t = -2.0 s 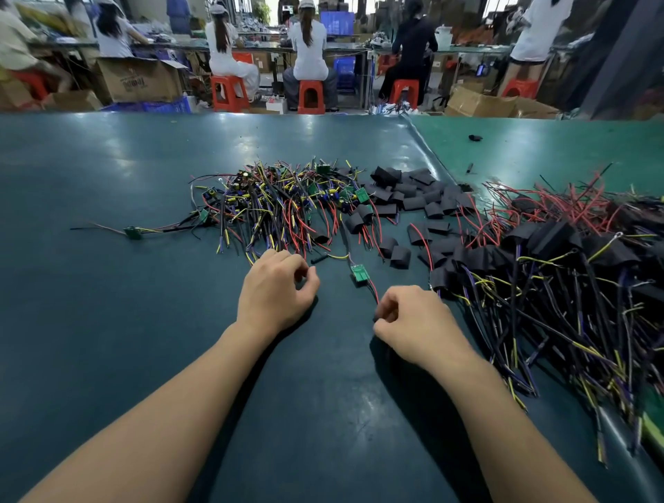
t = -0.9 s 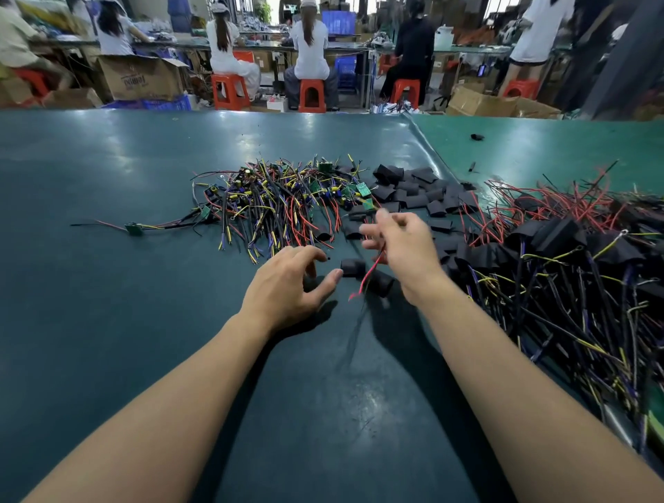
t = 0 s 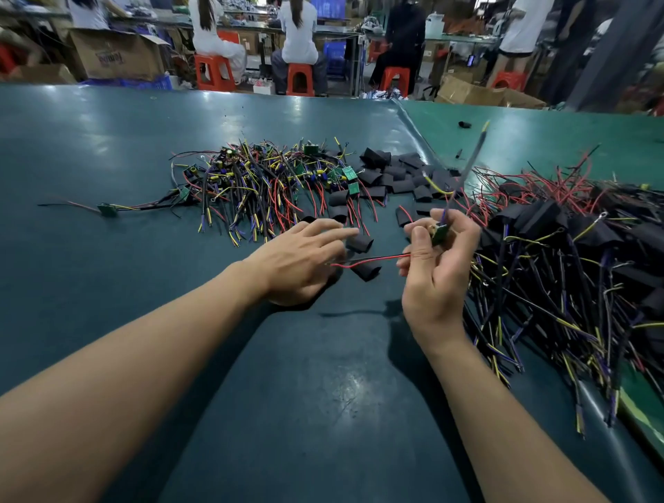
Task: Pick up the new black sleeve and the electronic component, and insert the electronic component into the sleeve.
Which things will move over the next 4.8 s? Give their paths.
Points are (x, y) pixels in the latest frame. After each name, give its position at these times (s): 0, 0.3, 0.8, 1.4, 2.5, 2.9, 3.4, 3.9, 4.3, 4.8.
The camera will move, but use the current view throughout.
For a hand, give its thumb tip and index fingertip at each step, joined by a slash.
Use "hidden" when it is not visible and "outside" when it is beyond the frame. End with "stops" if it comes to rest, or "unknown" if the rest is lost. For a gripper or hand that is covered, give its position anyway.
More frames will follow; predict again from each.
wired green circuit board: (439, 234) (477, 236) (429, 239) (417, 244) (407, 248) (376, 256) (358, 258) (348, 262) (352, 261) (354, 262)
black sleeve: (365, 271) (351, 268) (324, 264) (310, 256) (316, 269) (331, 267) (332, 267) (326, 263) (336, 265) (337, 266)
left hand: (334, 267)/(340, 256) (351, 277)/(384, 272) (327, 278)/(322, 232) (317, 268)/(301, 218) (317, 279)/(322, 231) (333, 276)/(339, 238) (337, 277)/(345, 238) (332, 273)/(339, 237) (339, 276)/(345, 245) (340, 276)/(346, 245)
right hand: (423, 226)/(437, 214) (455, 230)/(481, 219) (403, 236)/(423, 217) (394, 242)/(405, 225) (376, 248)/(386, 241) (381, 229)/(365, 237) (368, 251)/(373, 237) (358, 269)/(364, 257) (352, 270)/(354, 255) (354, 263)/(359, 260)

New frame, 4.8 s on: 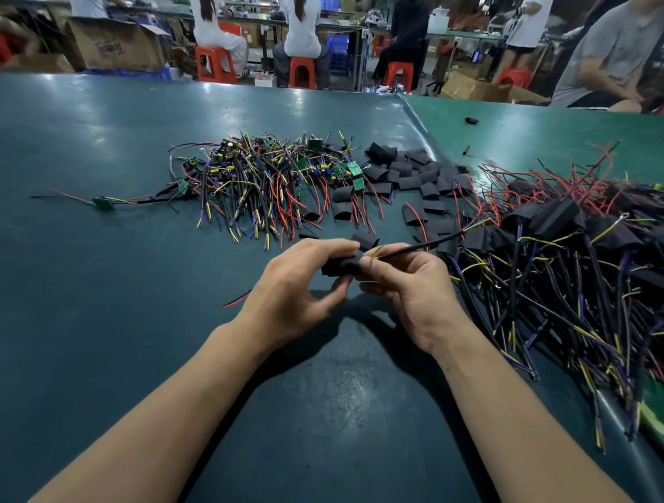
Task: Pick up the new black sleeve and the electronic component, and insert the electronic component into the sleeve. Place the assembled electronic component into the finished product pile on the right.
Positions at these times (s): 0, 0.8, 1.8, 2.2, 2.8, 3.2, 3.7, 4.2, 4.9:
wired green circuit board: (361, 261) (504, 225) hidden hidden hidden hidden hidden hidden hidden
black sleeve: (342, 265) (502, 217) hidden hidden hidden hidden hidden hidden hidden
black sleeve: (364, 240) (364, 240) (364, 240) (364, 240) (364, 240) (364, 240) (364, 240) (364, 240) (356, 256)
wired green circuit board: hidden hidden hidden hidden hidden (261, 258) (248, 176) (395, 264) (462, 239)
left hand: (346, 276)/(352, 244) (321, 253)/(318, 227) (319, 251)/(301, 254) (289, 187)/(266, 199) (248, 219)/(245, 244) (274, 240)/(242, 262) (251, 166)/(244, 160) (357, 277)/(367, 232) (364, 260)/(363, 254)
right hand: (361, 263)/(366, 259) (469, 223)/(457, 228) (380, 247)/(367, 261) (377, 250)/(365, 264) (372, 254)/(361, 268) (371, 255)/(362, 270) (372, 254)/(361, 270) (408, 230)/(397, 234) (445, 225)/(463, 220)

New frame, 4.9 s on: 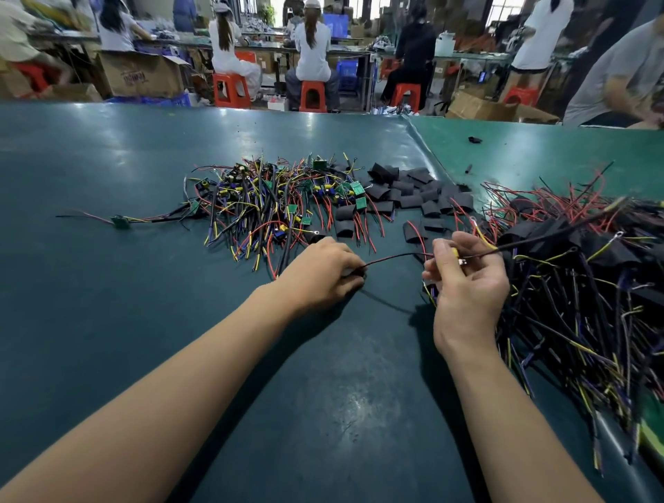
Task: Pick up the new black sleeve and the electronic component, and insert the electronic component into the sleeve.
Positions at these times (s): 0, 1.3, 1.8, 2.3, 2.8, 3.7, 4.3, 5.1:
black sleeve: (356, 273) (305, 282) (326, 281) (330, 282) (331, 286) (329, 277) (340, 279) (325, 281)
wired green circuit board: (456, 257) (419, 264) (355, 276) (351, 274) (350, 282) (350, 275) (355, 275) (336, 278)
left hand: (363, 277)/(363, 271) (316, 292)/(312, 257) (338, 289)/(335, 261) (338, 287)/(336, 264) (337, 287)/(340, 274) (329, 288)/(329, 261) (339, 292)/(337, 261) (330, 292)/(327, 266)
right hand: (440, 243)/(457, 238) (395, 264)/(406, 248) (351, 279)/(362, 265) (351, 276)/(364, 277) (349, 276)/(352, 278) (359, 277)/(353, 270) (356, 273)/(356, 268) (341, 281)/(343, 269)

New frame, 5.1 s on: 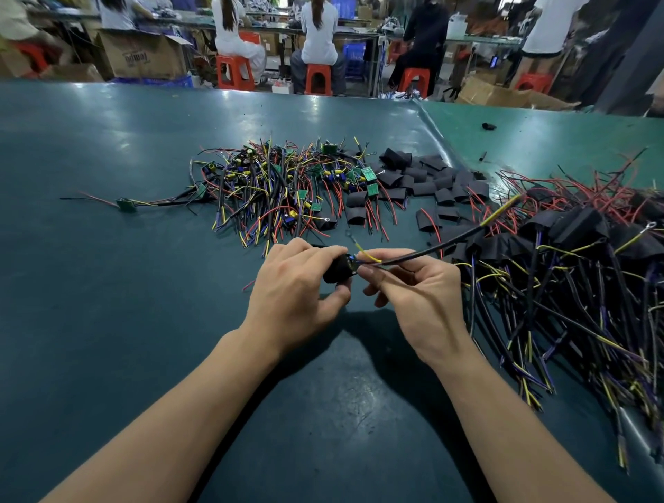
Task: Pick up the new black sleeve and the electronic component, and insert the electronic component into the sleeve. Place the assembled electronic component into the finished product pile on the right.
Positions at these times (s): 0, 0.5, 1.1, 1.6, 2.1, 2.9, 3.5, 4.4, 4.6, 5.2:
black sleeve: (339, 269) (329, 281) (343, 269) hidden hidden hidden hidden hidden hidden hidden
wired green circuit board: (353, 265) (336, 279) (350, 270) hidden hidden hidden hidden hidden hidden hidden
wired green circuit board: hidden hidden hidden hidden (279, 236) (433, 238) (403, 244) (398, 251) (426, 242) (462, 238)
left hand: (345, 280)/(342, 253) (331, 273)/(314, 289) (352, 280)/(347, 223) (299, 253)/(286, 239) (289, 225)/(288, 230) (336, 257)/(330, 266) (324, 253)/(319, 266) (323, 247)/(317, 259) (315, 248)/(312, 253) (358, 214)/(358, 201)
right hand: (358, 269)/(360, 257) (335, 286)/(336, 268) (348, 269)/(352, 260) (405, 242)/(405, 232) (370, 259)/(381, 229) (436, 219)/(440, 229) (407, 247)/(403, 242) (405, 244)/(400, 250) (424, 240)/(424, 235) (464, 244)/(465, 231)

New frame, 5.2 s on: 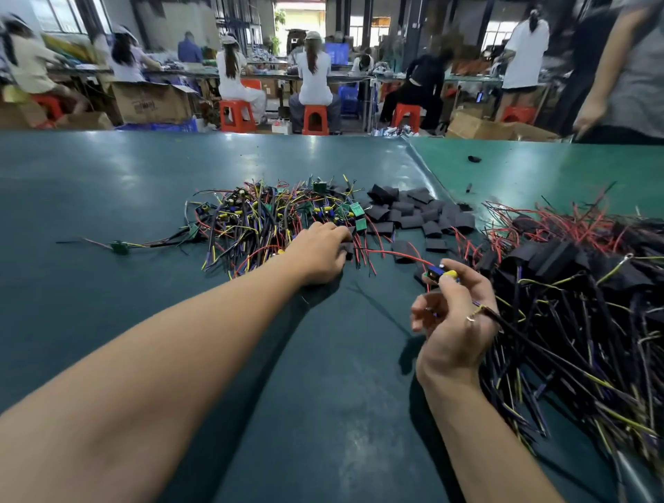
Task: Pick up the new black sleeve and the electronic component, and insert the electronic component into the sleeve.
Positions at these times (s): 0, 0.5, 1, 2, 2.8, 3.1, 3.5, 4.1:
wired green circuit board: (441, 274) (492, 278) (433, 277) (422, 287) (428, 284) (432, 283) (423, 285) (422, 286)
black sleeve: (404, 251) hidden hidden (290, 304) (283, 297) (286, 297) (280, 290) (286, 297)
left hand: (345, 250)/(346, 236) (411, 264)/(408, 253) (337, 308)/(317, 305) (304, 309)/(303, 285) (302, 303)/(292, 277) (304, 304)/(295, 278) (300, 296)/(287, 269) (305, 304)/(297, 274)
right hand: (443, 280)/(443, 267) (496, 285)/(495, 270) (436, 283)/(432, 269) (396, 283)/(405, 276) (401, 278)/(408, 273) (404, 277)/(414, 271) (396, 282)/(402, 275) (396, 283)/(403, 276)

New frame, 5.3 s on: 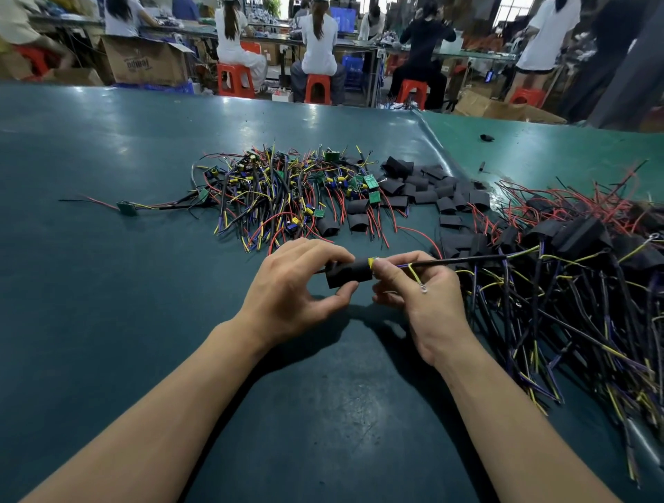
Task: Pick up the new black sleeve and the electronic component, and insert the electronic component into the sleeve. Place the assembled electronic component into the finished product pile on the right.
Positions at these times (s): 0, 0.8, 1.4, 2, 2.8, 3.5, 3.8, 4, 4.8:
black sleeve: (349, 272) (359, 259) hidden hidden hidden hidden hidden hidden hidden
wired green circuit board: hidden hidden (284, 247) (322, 253) (378, 275) (367, 267) (368, 263) (369, 267) (362, 259)
left hand: (349, 281)/(346, 261) (350, 270)/(344, 239) (284, 251)/(279, 239) (323, 257)/(339, 235) (365, 275)/(361, 252) (352, 278)/(361, 267) (346, 272)/(345, 272) (356, 278)/(344, 278) (357, 274)/(354, 256)
right hand: (371, 265)/(380, 268) (366, 260)/(367, 281) (419, 256)/(417, 248) (375, 272)/(385, 246) (380, 267)/(385, 263) (379, 273)/(393, 267) (392, 251)/(392, 250) (395, 252)/(393, 251) (392, 246)/(381, 243)

